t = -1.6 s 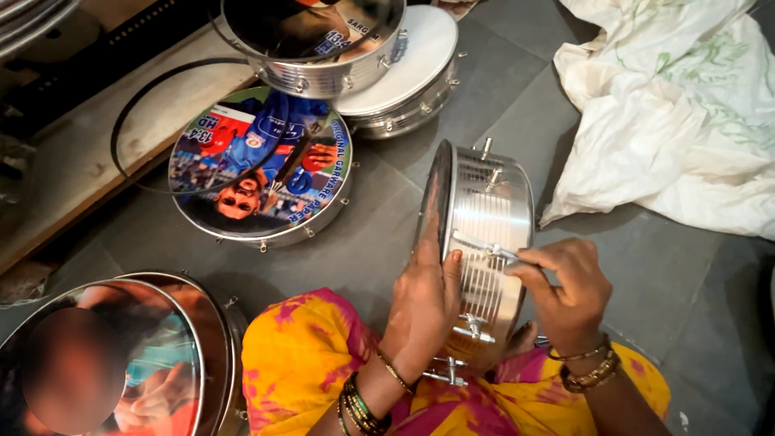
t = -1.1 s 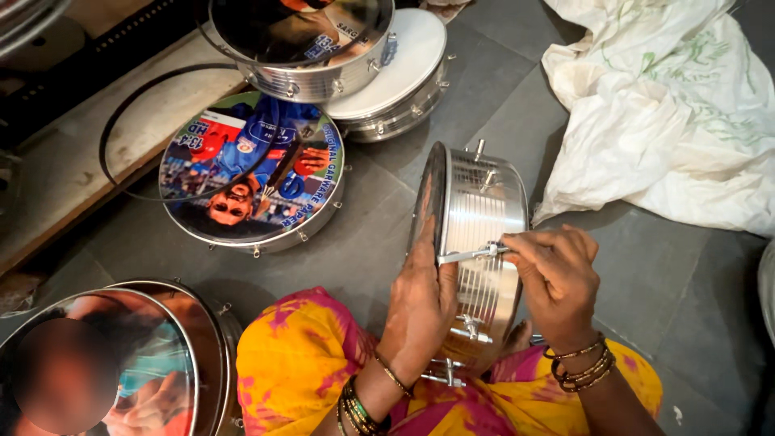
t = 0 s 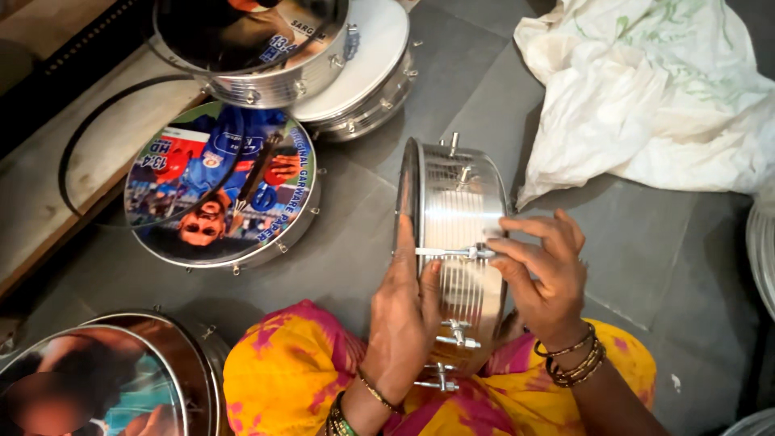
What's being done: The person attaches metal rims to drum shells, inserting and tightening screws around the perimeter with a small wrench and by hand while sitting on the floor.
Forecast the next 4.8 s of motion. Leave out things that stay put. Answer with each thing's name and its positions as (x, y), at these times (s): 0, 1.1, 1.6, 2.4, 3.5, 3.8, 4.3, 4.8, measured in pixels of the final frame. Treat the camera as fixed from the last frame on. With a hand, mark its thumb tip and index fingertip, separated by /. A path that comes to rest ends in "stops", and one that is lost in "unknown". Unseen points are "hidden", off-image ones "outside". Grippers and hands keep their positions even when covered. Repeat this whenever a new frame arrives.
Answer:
small metal nut: (488, 252) (489, 251) (494, 258) (491, 256) (490, 258) (487, 255) (511, 279) (511, 279)
left hand: (433, 263)/(399, 213) (434, 264)/(397, 213) (438, 266)/(402, 214) (440, 268)/(403, 214) (439, 268)/(406, 212) (433, 260)/(400, 209) (430, 269)/(403, 216) (421, 284)/(402, 231)
right hand: (492, 262)/(494, 245) (521, 287)/(500, 244) (513, 275)/(509, 243) (482, 263)/(485, 251) (483, 259)/(487, 254) (511, 236)/(502, 232) (474, 221)/(463, 223) (458, 201)/(444, 200)

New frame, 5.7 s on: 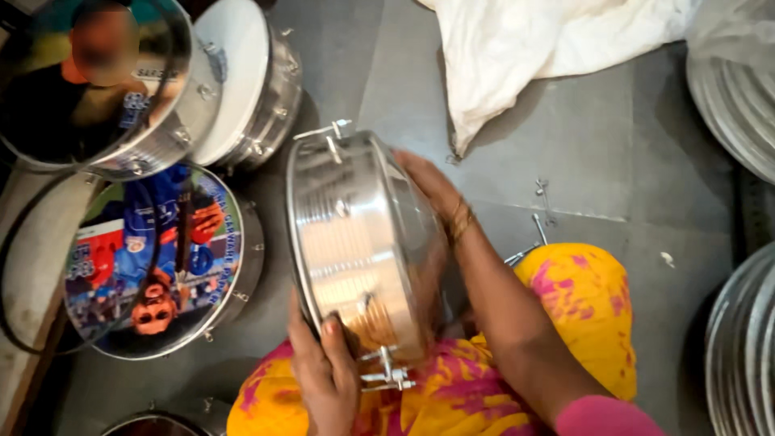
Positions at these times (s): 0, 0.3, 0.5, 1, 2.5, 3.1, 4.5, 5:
ribbed steel drum: (363, 254) (365, 253) (357, 250) (352, 227) (366, 237) (352, 261) (335, 279) (337, 277)
metal hook bolt: hidden hidden hidden hidden (511, 210) (353, 211) (287, 273) (313, 259)
left hand: (328, 318)/(302, 285) (333, 294)/(292, 260) (328, 290)/(286, 257) (316, 272)/(270, 247) (330, 259)/(292, 226) (328, 256)/(273, 215) (330, 259)/(252, 236) (331, 263)/(262, 239)
right hand: (399, 149)/(384, 149) (497, 33)/(488, 32) (541, 129)/(537, 120) (497, 248)/(508, 213) (513, 224)/(509, 219) (381, 157)/(353, 130) (304, 239)/(279, 209) (337, 214)/(317, 180)

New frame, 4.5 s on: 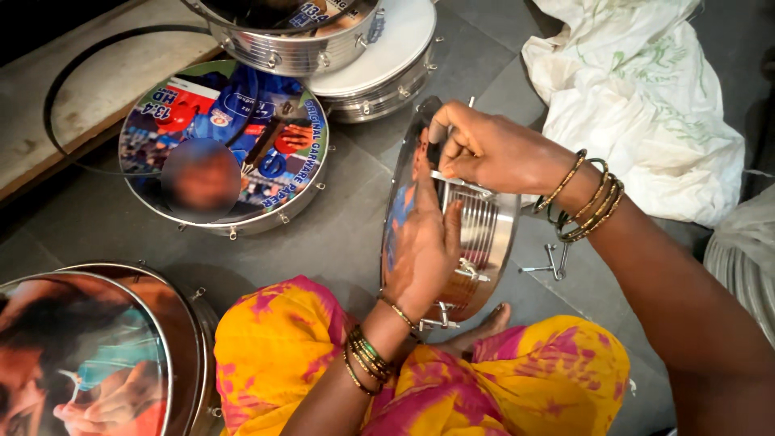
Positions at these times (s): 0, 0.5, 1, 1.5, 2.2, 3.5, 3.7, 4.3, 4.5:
ribbed steel drum: (455, 218) (463, 216) (473, 207) (457, 188) (458, 189) (481, 196) stops
metal hook bolt: (458, 182) (470, 186) (496, 173) stops
left hand: (456, 201)/(412, 145) (459, 204)/(428, 150) (446, 198)/(414, 147) (423, 198)/(388, 152) (418, 192)/(390, 146) (455, 195)/(425, 152) (457, 195)/(429, 152) (453, 194)/(422, 152) (457, 191)/(428, 147)
right hand: (443, 173)/(436, 139) (477, 170)/(473, 136) (597, 197)/(591, 182) (566, 253)/(567, 249) (559, 247)/(559, 241) (512, 191)/(516, 178) (514, 187)/(513, 177) (517, 186)/(515, 177) (509, 190)/(514, 179)

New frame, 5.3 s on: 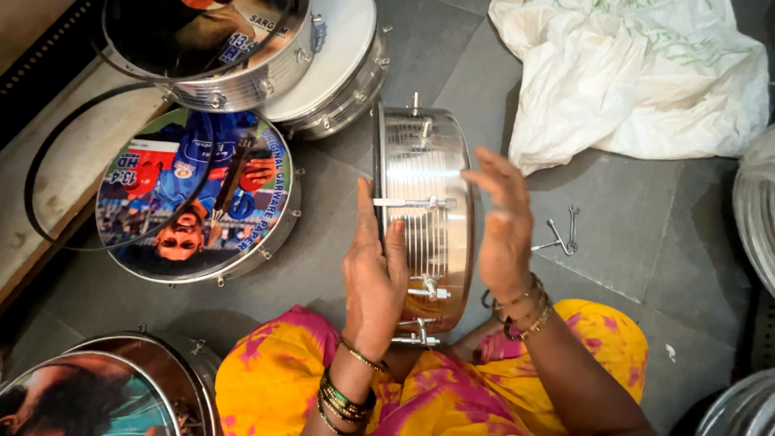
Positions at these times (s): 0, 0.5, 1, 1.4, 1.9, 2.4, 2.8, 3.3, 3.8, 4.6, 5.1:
ribbed steel drum: (424, 223) (425, 223) (427, 222) (428, 224) (429, 225) (433, 224) (431, 227) (432, 228) (424, 225) (427, 225) (434, 239)
small metal nut: (449, 202) (451, 203) (454, 207) (453, 206) (454, 210) (459, 207) (461, 206) (461, 210) (458, 205) (456, 207) (469, 231)
left hand: (395, 221)/(359, 178) (396, 221)/(360, 180) (397, 222)/(362, 180) (401, 222)/(364, 179) (404, 222)/(367, 179) (409, 222)/(370, 177) (407, 224)/(372, 180) (411, 226)/(370, 181) (405, 223)/(373, 191) (404, 221)/(375, 190) (409, 229)/(384, 196)
right hand: (505, 217)/(464, 183) (491, 218)/(456, 187) (487, 224)/(461, 188) (487, 220)/(464, 190) (494, 222)/(463, 189) (493, 215)/(464, 187) (454, 210)/(457, 200) (457, 212)/(464, 194) (452, 208)/(457, 192) (446, 206)/(452, 196) (456, 215)/(458, 201)

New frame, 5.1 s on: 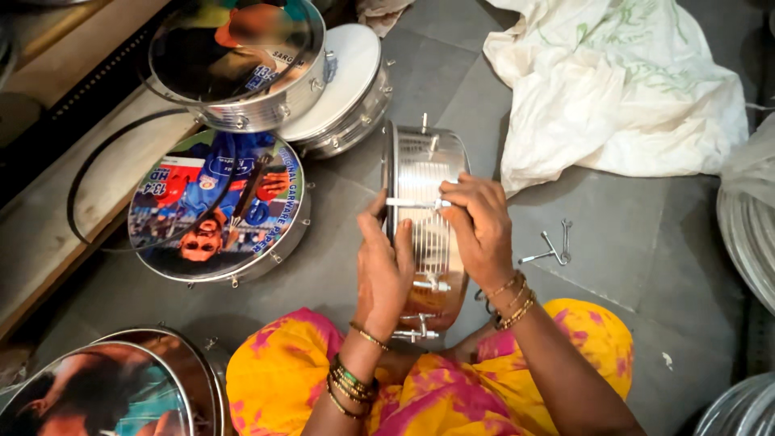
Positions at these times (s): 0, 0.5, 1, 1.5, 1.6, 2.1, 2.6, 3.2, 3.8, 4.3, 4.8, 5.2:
ribbed steel drum: (426, 230) (431, 244) (427, 247) (410, 250) (408, 248) (404, 251) (404, 262) (411, 230) (415, 230) (420, 236) (433, 247) (413, 240)
metal hook bolt: (536, 257) (536, 257) (536, 257) (536, 257) (536, 257) (536, 257) (536, 257) (536, 257) (521, 260) (490, 232) (416, 169) (396, 170)
small metal nut: (446, 203) (451, 249) (445, 252) (429, 287) stops
left hand: (404, 221)/(381, 192) (407, 265)/(383, 233) (402, 213)/(380, 180) (376, 220)/(369, 190) (370, 218)/(363, 187) (368, 245)/(360, 219) (365, 283)/(349, 251) (392, 236)/(369, 203) (381, 227)/(363, 192) (393, 224)/(368, 181) (406, 189)/(392, 157) (398, 170)/(391, 174)
right hand: (445, 210)/(447, 197) (451, 248)/(455, 242) (463, 242)/(457, 233) (457, 223)/(450, 218) (439, 234)/(436, 221) (443, 227)/(434, 215) (447, 228)/(431, 219) (522, 118)/(515, 112) (540, 267)/(532, 256) (560, 222)/(563, 220) (441, 176)/(442, 167) (410, 190)/(408, 172)

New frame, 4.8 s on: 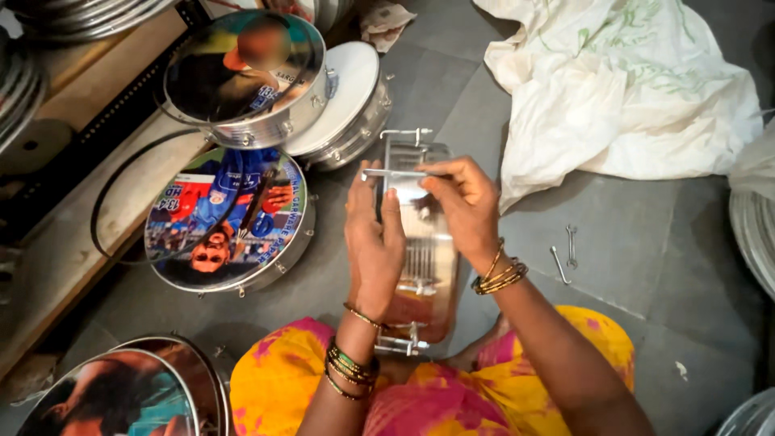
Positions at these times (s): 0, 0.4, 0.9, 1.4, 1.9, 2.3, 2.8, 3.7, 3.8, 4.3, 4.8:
ribbed steel drum: (418, 248) (397, 242) stops
metal hook bolt: (392, 173) (371, 173) (366, 192) (358, 179) (364, 180) (364, 183) (364, 184) (326, 195) (324, 198) (355, 205) (369, 207)
small metal nut: hidden hidden hidden (388, 190) (395, 188) (397, 190) (399, 192) (413, 192) stops
left hand: (389, 193)/(375, 163) (379, 175)/(373, 179) (387, 187)/(380, 163) (377, 182)/(366, 178) (375, 191)/(368, 176) (375, 191)/(368, 175) (375, 195)/(368, 182) (334, 191)/(304, 168) (327, 194)/(296, 171) (333, 202)/(326, 195) (349, 204)/(341, 197)
right hand: (425, 180)/(426, 171) (394, 194)/(390, 177) (395, 194)/(393, 180) (389, 197)/(389, 184) (397, 194)/(394, 184) (400, 197)/(394, 187) (402, 198)/(396, 188) (410, 197)/(405, 190) stops

